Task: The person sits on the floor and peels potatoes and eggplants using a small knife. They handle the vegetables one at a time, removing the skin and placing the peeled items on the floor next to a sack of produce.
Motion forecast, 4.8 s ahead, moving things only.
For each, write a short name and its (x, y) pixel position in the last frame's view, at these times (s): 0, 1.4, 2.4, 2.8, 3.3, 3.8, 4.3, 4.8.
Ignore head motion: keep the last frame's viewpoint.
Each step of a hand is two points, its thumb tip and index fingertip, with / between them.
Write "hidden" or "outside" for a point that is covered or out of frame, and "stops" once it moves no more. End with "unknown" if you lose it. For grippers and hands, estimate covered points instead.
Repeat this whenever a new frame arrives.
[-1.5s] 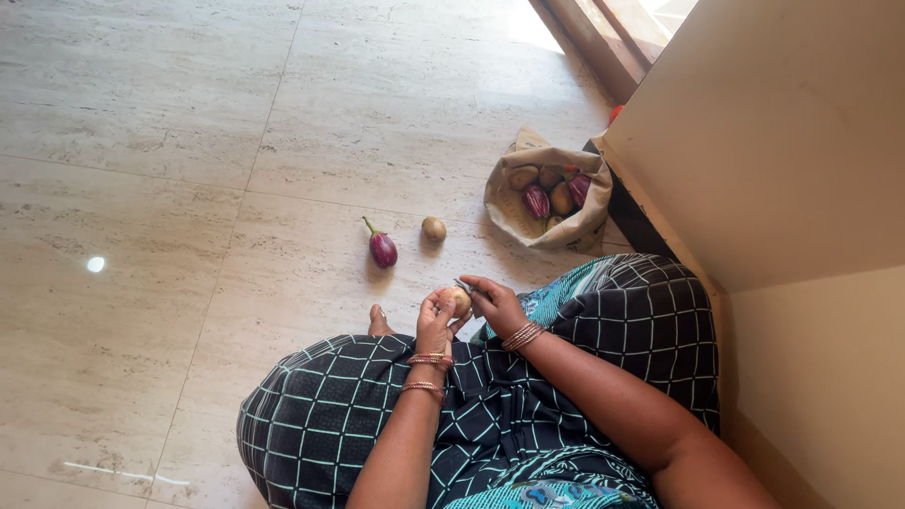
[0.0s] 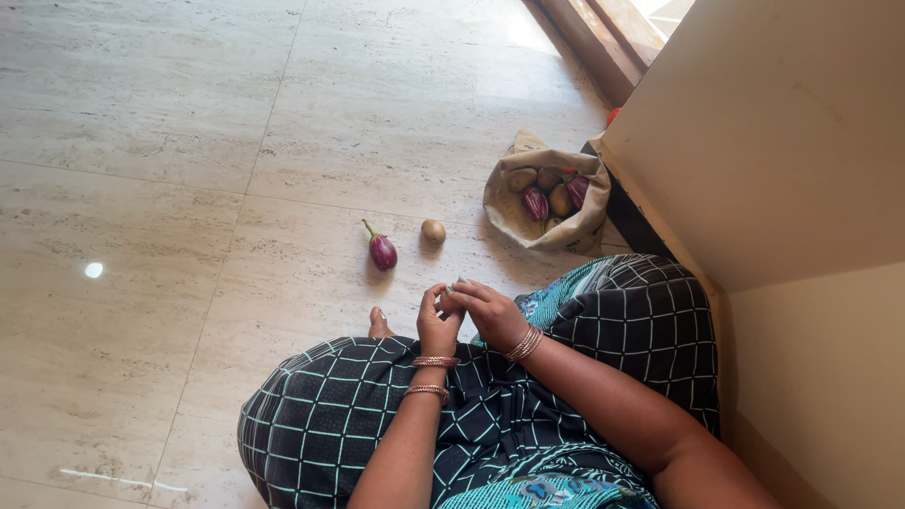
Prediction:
small grey cloth: (454, 287) (472, 298) (451, 286) (460, 290) (471, 296) (456, 286) (457, 294) (451, 296)
left hand: (464, 304)/(448, 287) (467, 310)/(446, 285) (465, 306)/(444, 284) (462, 305)/(451, 286) (448, 299)/(446, 288) (439, 295)/(452, 291) (427, 296)/(441, 288) (445, 302)/(446, 301)

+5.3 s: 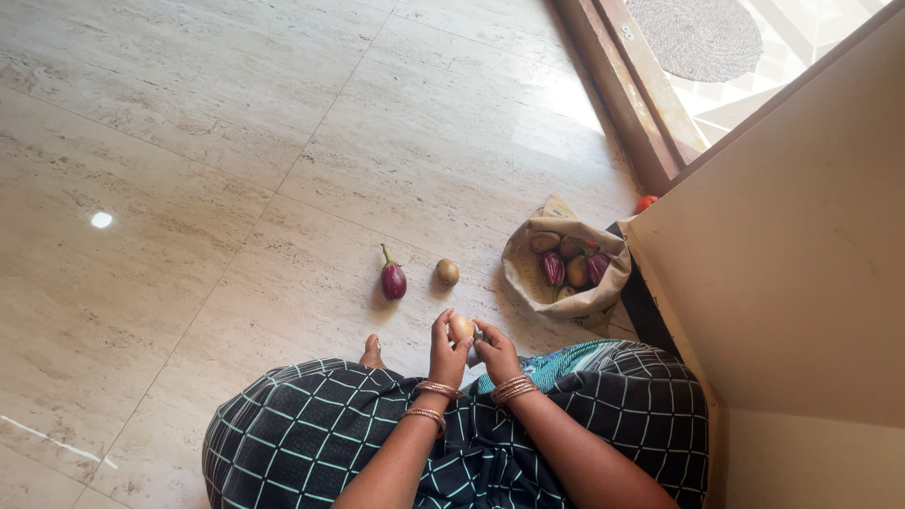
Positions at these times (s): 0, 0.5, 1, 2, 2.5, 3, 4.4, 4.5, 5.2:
pale golden onion: (461, 329) (438, 299) (423, 301) stops
small grey cloth: (475, 346) (470, 335) (467, 333) (481, 317) (479, 315) (512, 283) (452, 330) stops
striped purple eggplant with long stem: (553, 269) (553, 269) (553, 269) (553, 269) (553, 269) hidden (423, 337) (428, 339) (437, 344)
left hand: (469, 339)/(451, 311) (453, 297)/(426, 292) (436, 302)/(411, 289) (447, 263)/(448, 245) (454, 260)/(440, 231) (553, 271)/(563, 255) (426, 323)/(421, 317) (434, 325)/(428, 318) (442, 334)/(436, 309)
right hand: (475, 340)/(471, 320) (477, 336)/(470, 317) (475, 333)/(468, 315) (489, 315)/(482, 301) (487, 312)/(480, 299) (521, 287)/(515, 277) (465, 347)/(454, 340) (461, 352)/(450, 344) (466, 346)/(454, 335)

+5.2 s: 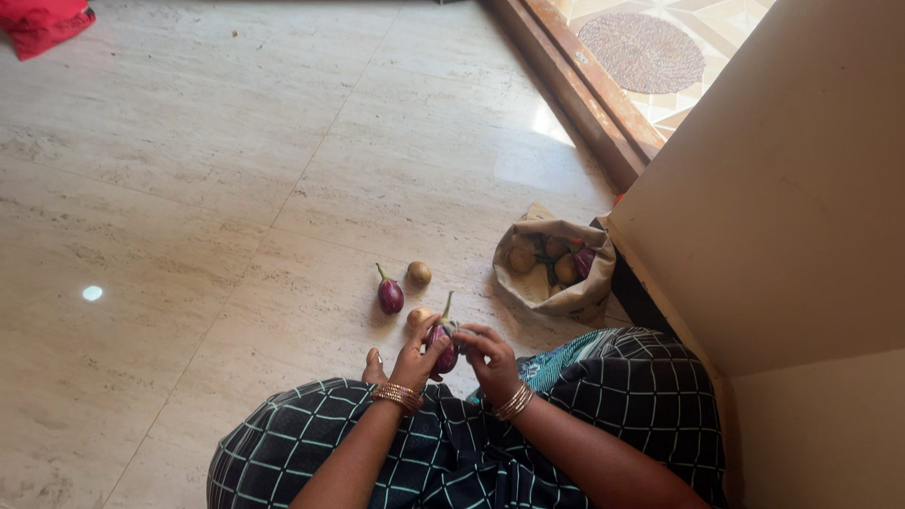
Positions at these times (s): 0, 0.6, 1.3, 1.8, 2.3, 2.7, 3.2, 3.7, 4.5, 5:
right hand: (469, 345)/(456, 334) (470, 350)/(458, 340) (462, 359)/(449, 349) (474, 345)/(463, 333) (476, 343)/(462, 331) (452, 364)/(443, 352) (464, 350)/(458, 339) (471, 344)/(464, 333) (463, 355)/(453, 347) (462, 356)/(452, 346)

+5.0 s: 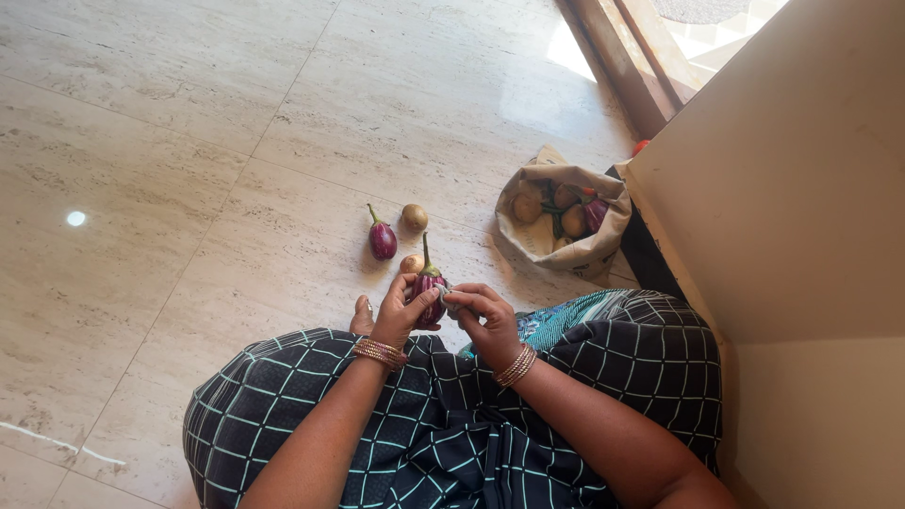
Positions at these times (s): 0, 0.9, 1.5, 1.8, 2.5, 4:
right hand: (458, 310)/(448, 300) (466, 301)/(456, 290) (460, 306)/(450, 296) (465, 298)/(457, 289) stops

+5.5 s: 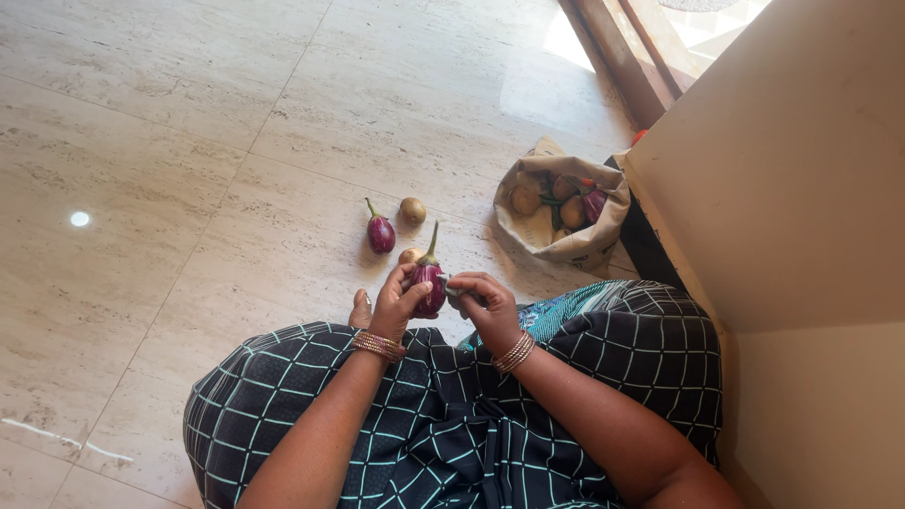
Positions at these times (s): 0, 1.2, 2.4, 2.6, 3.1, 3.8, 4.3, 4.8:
left hand: (426, 284)/(422, 266) (439, 294)/(435, 271) (438, 290)/(436, 276) (425, 281)/(419, 268) (427, 282)/(425, 270) (439, 293)/(431, 272) stops

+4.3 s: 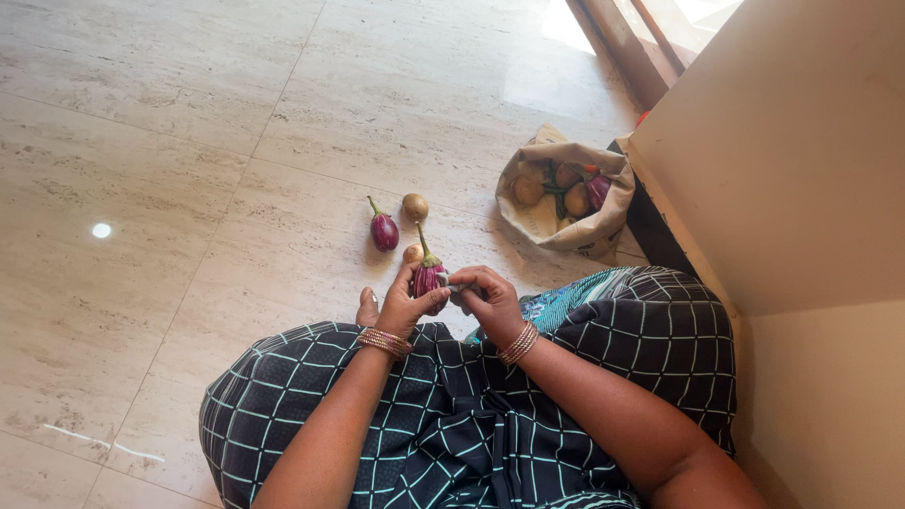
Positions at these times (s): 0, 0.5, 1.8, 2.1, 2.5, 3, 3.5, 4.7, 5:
small grey cloth: (455, 288) (460, 284) (477, 267) (463, 275) (465, 270) (448, 292) (445, 289) (455, 279) (457, 281)
striped purple eggplant with long stem: (428, 286) (435, 290) (449, 298) (442, 294) (446, 298) (430, 286) (424, 287) (437, 287) (438, 285)
left hand: (444, 292)/(435, 266) (445, 292)/(437, 268) (457, 304)/(450, 279) (451, 298)/(445, 280) (456, 297)/(452, 283) (426, 275)/(433, 269) (428, 275)/(422, 263) (435, 278)/(433, 262) (439, 280)/(433, 260)
right hand: (462, 290)/(454, 283) (466, 287)/(458, 279) (482, 265)/(472, 256) (473, 278)/(462, 268) (479, 273)/(469, 263) (463, 296)/(449, 290) (461, 300)/(447, 292) (468, 287)/(455, 278) (468, 286)/(456, 276)

